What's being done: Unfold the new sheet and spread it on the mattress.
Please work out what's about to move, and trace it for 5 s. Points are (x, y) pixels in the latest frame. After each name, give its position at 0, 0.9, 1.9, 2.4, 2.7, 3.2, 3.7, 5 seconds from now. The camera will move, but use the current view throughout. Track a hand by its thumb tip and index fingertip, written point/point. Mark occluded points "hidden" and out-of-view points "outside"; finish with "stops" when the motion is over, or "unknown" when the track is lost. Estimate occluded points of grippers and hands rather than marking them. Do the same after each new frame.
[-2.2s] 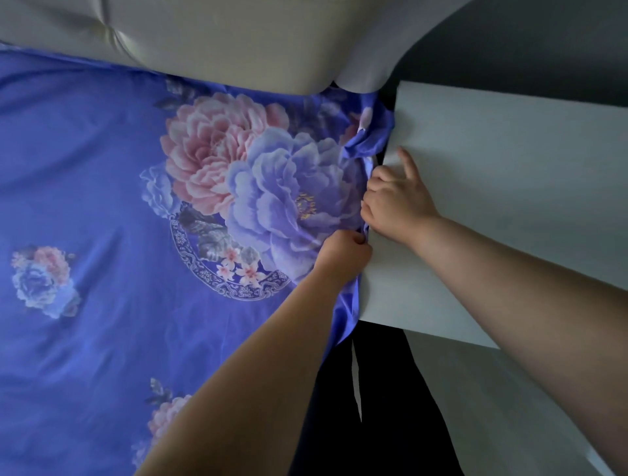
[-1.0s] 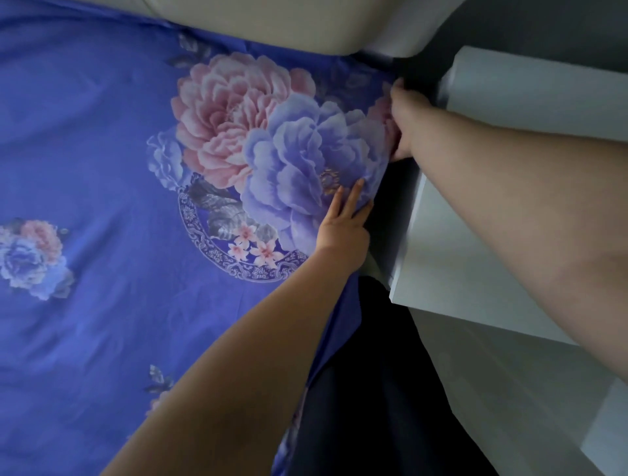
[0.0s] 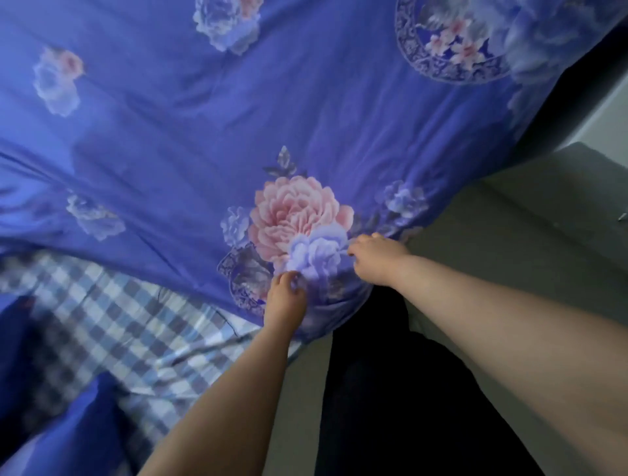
purple floral bed sheet: (265, 137) (163, 250) (105, 286) (93, 335) (107, 333) (81, 238) (110, 224) (115, 276)
left hand: (296, 290)/(296, 276) (165, 285)/(182, 286) (175, 354)/(173, 363) (152, 393)/(149, 390) (111, 359)/(109, 368) (92, 297)/(90, 275) (134, 310)/(141, 304) (165, 316)/(176, 303)
right hand: (356, 262)/(347, 255) (241, 303)/(240, 309) (199, 346)/(195, 342) (179, 374)/(180, 378) (188, 382)/(182, 388) (147, 319)/(167, 306) (181, 276)/(194, 271) (203, 376)/(199, 371)

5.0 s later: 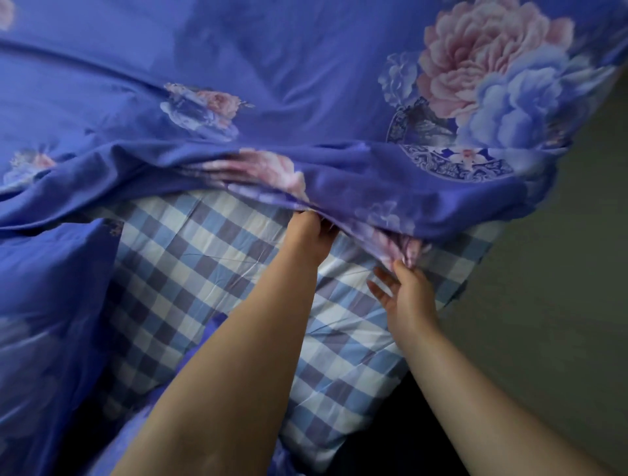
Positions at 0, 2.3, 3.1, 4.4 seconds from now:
purple floral bed sheet: (304, 98) (290, 297) outside outside
purple floral pillow: (39, 343) (39, 343) (79, 344) outside
left hand: (325, 198)/(327, 191) (265, 382)/(269, 363) outside outside
right hand: (395, 266)/(390, 257) (401, 404)/(411, 415) outside outside

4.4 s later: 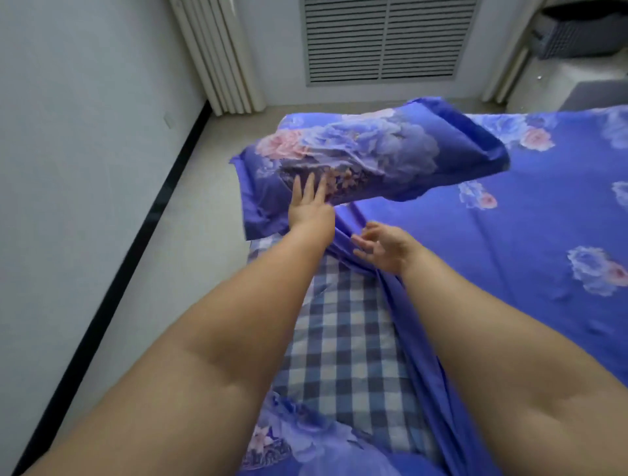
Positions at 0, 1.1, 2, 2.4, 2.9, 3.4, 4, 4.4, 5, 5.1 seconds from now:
purple floral bed sheet: (520, 226) (520, 226) (520, 226) (520, 226) outside outside outside outside outside outside
purple floral pillow: (368, 157) (309, 233) stops
purple floral pillow: (319, 447) outside (398, 222) (399, 276) stops
left hand: (321, 212)/(327, 196) (291, 427)/(280, 417) (390, 349)/(372, 331) (388, 414)/(380, 424) (412, 431)/(426, 448) (434, 419)/(444, 431) outside outside outside outside
right hand: (360, 240)/(364, 221) (325, 475)/outside (432, 300)/(428, 270) outside/(409, 460) (473, 466)/(467, 448) outside/(466, 464) outside outside outside outside

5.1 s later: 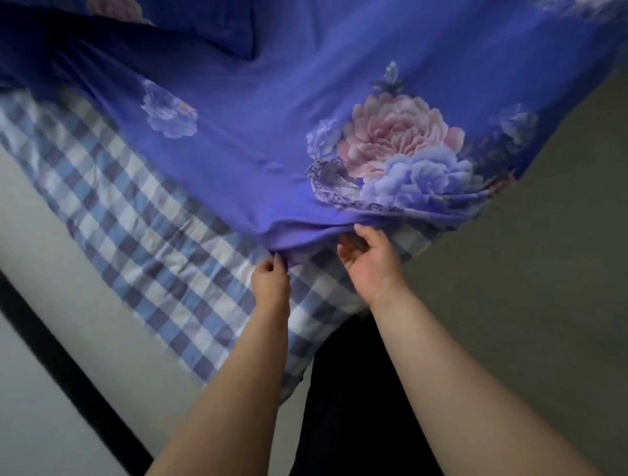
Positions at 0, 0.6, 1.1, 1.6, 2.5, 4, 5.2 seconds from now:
purple floral bed sheet: (314, 113) (267, 196) (201, 229) (147, 278) (222, 268) (175, 305) (98, 386)
left hand: (279, 257)/(284, 271) (239, 328)/(253, 315) (242, 302)/(234, 302) (214, 367)/(212, 332) (211, 325)/(215, 308) (107, 337)/(81, 314) (195, 393)/(205, 381)
right hand: (351, 228)/(357, 221) (284, 322)/(282, 322) (276, 311)/(276, 304) (233, 354)/(250, 341) (228, 372)/(261, 334) (218, 459)/(217, 440) (271, 441)/(276, 430)

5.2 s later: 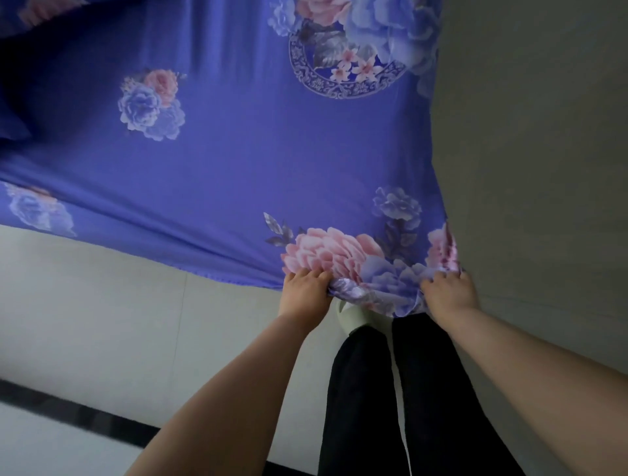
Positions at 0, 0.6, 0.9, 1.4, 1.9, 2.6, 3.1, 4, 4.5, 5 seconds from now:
purple floral bed sheet: (245, 147) (243, 155) (221, 134) (278, 136) (278, 136) (278, 136) outside outside outside outside
purple floral pillow: (12, 113) (12, 113) (12, 113) (12, 113) (12, 113) (12, 113) (12, 113) outside outside outside
left hand: (326, 287)/(327, 276) (330, 330)/(330, 306) (259, 290)/(260, 292) (49, 292)/(63, 294) outside outside outside outside outside outside
right hand: (429, 285)/(425, 281) (348, 272)/(335, 252) (309, 281)/(301, 270) (73, 282)/(80, 277) outside outside outside outside outside outside

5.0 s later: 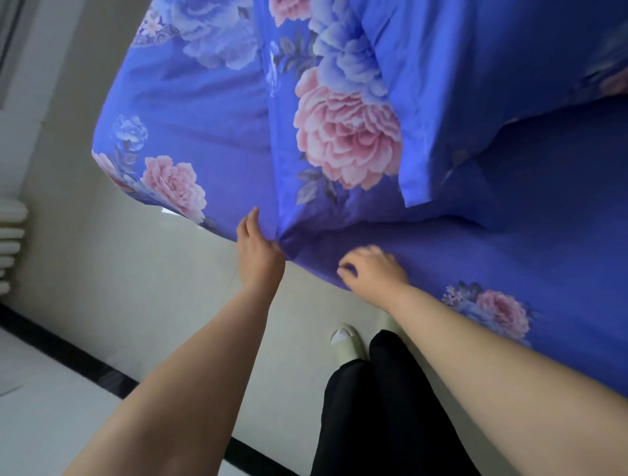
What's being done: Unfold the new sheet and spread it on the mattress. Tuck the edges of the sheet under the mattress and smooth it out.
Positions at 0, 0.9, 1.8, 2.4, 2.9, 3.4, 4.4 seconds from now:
left hand: (265, 243)/(255, 210) (359, 230)/(365, 197) (269, 132)/(265, 112) outside outside outside outside
right hand: (340, 268)/(340, 260) (449, 251)/(447, 255) (400, 80)/(396, 91) outside outside outside outside

